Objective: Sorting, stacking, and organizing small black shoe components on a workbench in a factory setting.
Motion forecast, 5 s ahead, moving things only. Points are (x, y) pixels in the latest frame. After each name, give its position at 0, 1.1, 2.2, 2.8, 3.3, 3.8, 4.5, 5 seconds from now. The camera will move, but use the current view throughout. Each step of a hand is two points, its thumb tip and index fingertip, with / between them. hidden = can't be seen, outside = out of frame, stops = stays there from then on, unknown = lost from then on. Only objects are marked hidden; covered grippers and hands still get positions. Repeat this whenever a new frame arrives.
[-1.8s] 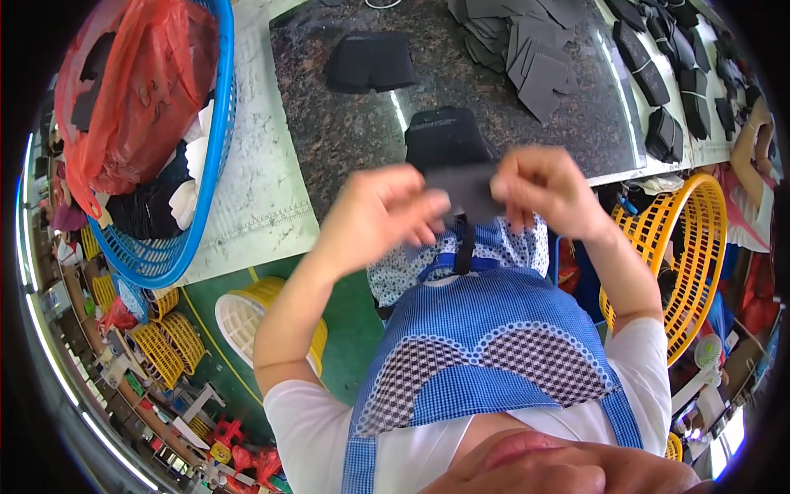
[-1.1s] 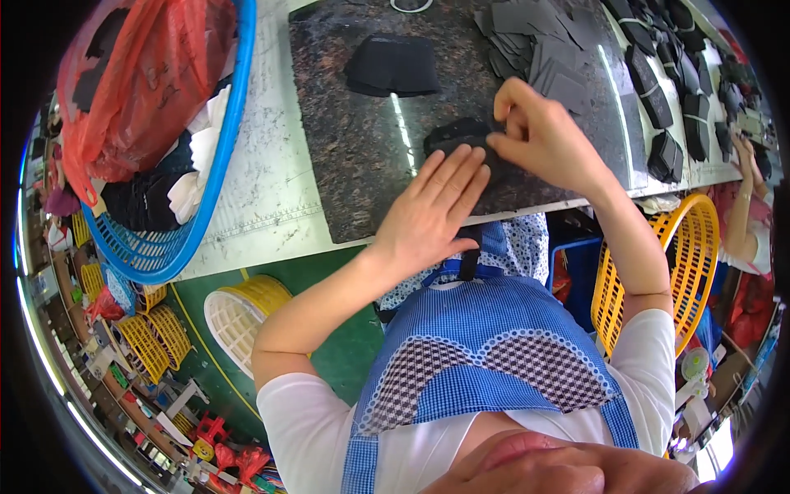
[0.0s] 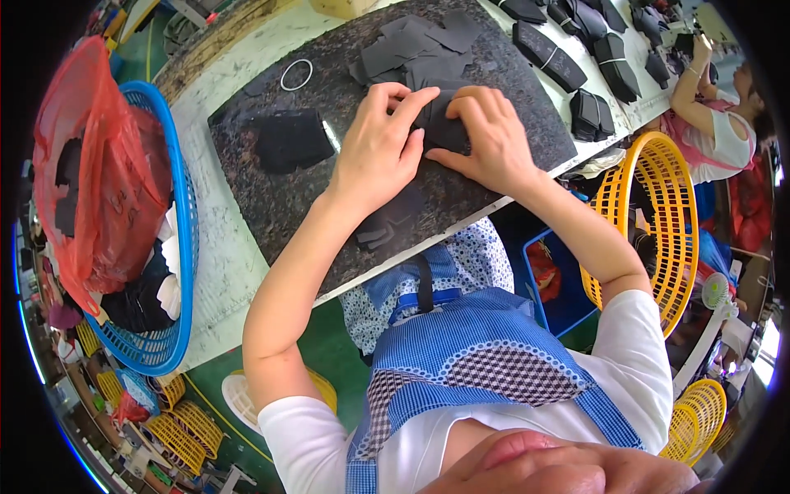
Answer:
black notched shoe piece: (441, 121) (381, 197) (385, 200) (385, 200) hidden hidden hidden hidden
black notched shoe piece: (293, 140) (293, 140) (299, 55) (446, 101) (468, 123) (379, 215) (399, 196) (383, 206)
left hand: (416, 133)/(425, 102) (370, 206)/(362, 220) (312, 173)/(294, 154) (429, 128)/(435, 80) (429, 161)/(433, 101) (364, 226)/(360, 244) (422, 270)/(400, 198) (333, 191)/(318, 188)
right hand: (446, 141)/(460, 116) (410, 193)/(428, 204) (330, 66)/(336, 65) (465, 104)/(472, 81) (507, 129)/(512, 120) (406, 211)/(427, 219) (386, 163)/(402, 148) (312, 134)/(316, 129)

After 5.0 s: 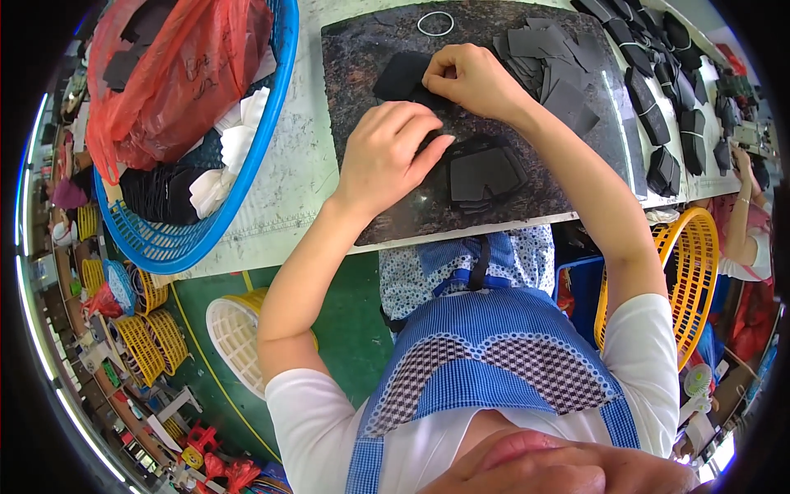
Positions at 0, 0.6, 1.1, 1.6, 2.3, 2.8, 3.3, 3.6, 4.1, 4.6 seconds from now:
black notched shoe piece: (409, 77) (482, 37) (564, 108) (560, 106) (574, 170) (478, 171) (485, 174) stops
black notched shoe piece: hidden (421, 91) (421, 91) (421, 91) (421, 91) (421, 91) (421, 91) (414, 92) (438, 24) (557, 92)
left hand: (448, 144)/(435, 134) (447, 136)/(440, 109) (541, 128)/(573, 75) (532, 130)/(569, 65) (552, 195)/(555, 137) (466, 172)/(449, 188) (433, 177)/(413, 172) (414, 163)/(404, 157) (433, 138)/(427, 121) (531, 112)/(538, 65)
right hand: (435, 85)/(438, 83) (522, 82)/(521, 74) (562, 114)/(579, 87) (560, 114)/(572, 93) (602, 182)/(610, 176) (502, 173)/(515, 188) (505, 148)/(532, 147) (441, 105)/(447, 97) (469, 44)/(469, 38) (573, 92)/(577, 69)

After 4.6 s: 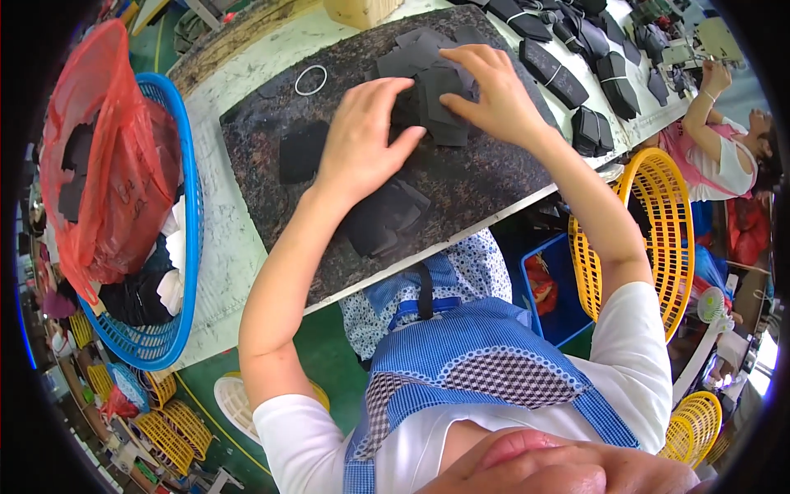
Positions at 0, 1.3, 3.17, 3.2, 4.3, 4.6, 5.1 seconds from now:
black notched shoe piece: (434, 101) (379, 210) (387, 218) (387, 218) hidden hidden hidden
black notched shoe piece: (304, 151) (304, 151) (461, 119) (478, 95) (379, 208) (387, 212) (387, 212)
black notched shoe piece: hidden hidden (305, 150) (305, 150) (305, 150) (298, 153) (380, 205)
left hand: (415, 132)/(405, 84) (373, 229)/(363, 251) (432, 149)/(437, 102) (435, 152)/(437, 102) (358, 230)/(339, 244) (326, 220)/(311, 229) (360, 204)/(354, 194)
right hand: (453, 93)/(449, 68) (394, 198)/(418, 194) (500, 106)/(499, 98) (509, 105)/(510, 94) (403, 184)/(430, 175) (335, 161)/(328, 146) (434, 203)/(427, 192)

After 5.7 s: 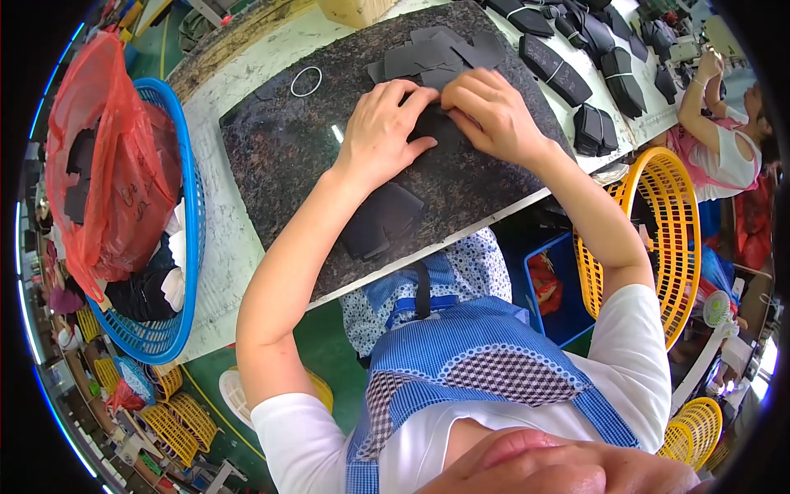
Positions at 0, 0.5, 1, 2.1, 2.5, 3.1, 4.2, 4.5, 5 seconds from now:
stack of black shoe pieces: (381, 221) (381, 221) (381, 221) (381, 221) (381, 221) (363, 194) (290, 208) (372, 187) (470, 197)
white rubber band: (306, 82) (306, 82) (306, 82) (306, 82) (306, 82) (306, 82) (407, 102) (461, 120) (498, 195)
black notched shoe piece: (437, 123) (440, 155) (402, 154) (383, 227) (376, 213) hidden hidden hidden hidden
left hand: (429, 141)/(431, 88) (446, 186)/(434, 160) (395, 167)/(398, 180) (369, 235)/(364, 251) (366, 218)/(354, 231) (374, 229)/(349, 174) (278, 227)/(264, 175) (357, 204)/(360, 156) (471, 210)/(463, 166)
right hand: (458, 114)/(453, 103) (474, 141)/(483, 126) (412, 175)/(413, 141) (416, 216)/(438, 230) (404, 203)/(429, 202) (398, 215)/(371, 162) (293, 171)/(304, 169) (484, 109)/(442, 111) (513, 195)/(511, 161)

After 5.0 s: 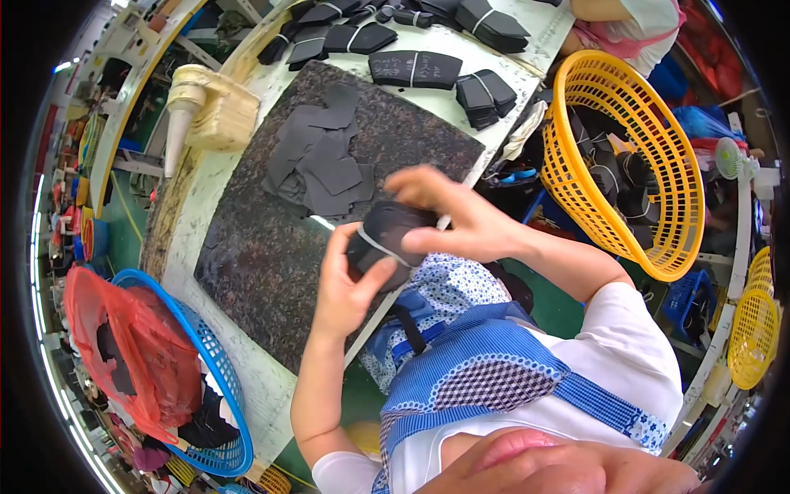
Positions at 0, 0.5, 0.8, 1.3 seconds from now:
stack of black shoe pieces: (390, 245) (499, 92) (462, 124) hidden
pile of grey cut pieces: (318, 154) (324, 185) (295, 152) (162, 461)
left hand: (390, 260)/(369, 224) (372, 196)/(334, 164) (372, 173)/(330, 145) (183, 426)/(165, 428)
right hand: (412, 230)/(403, 194) (517, 60)/(517, 45) (434, 75)/(415, 48) outside

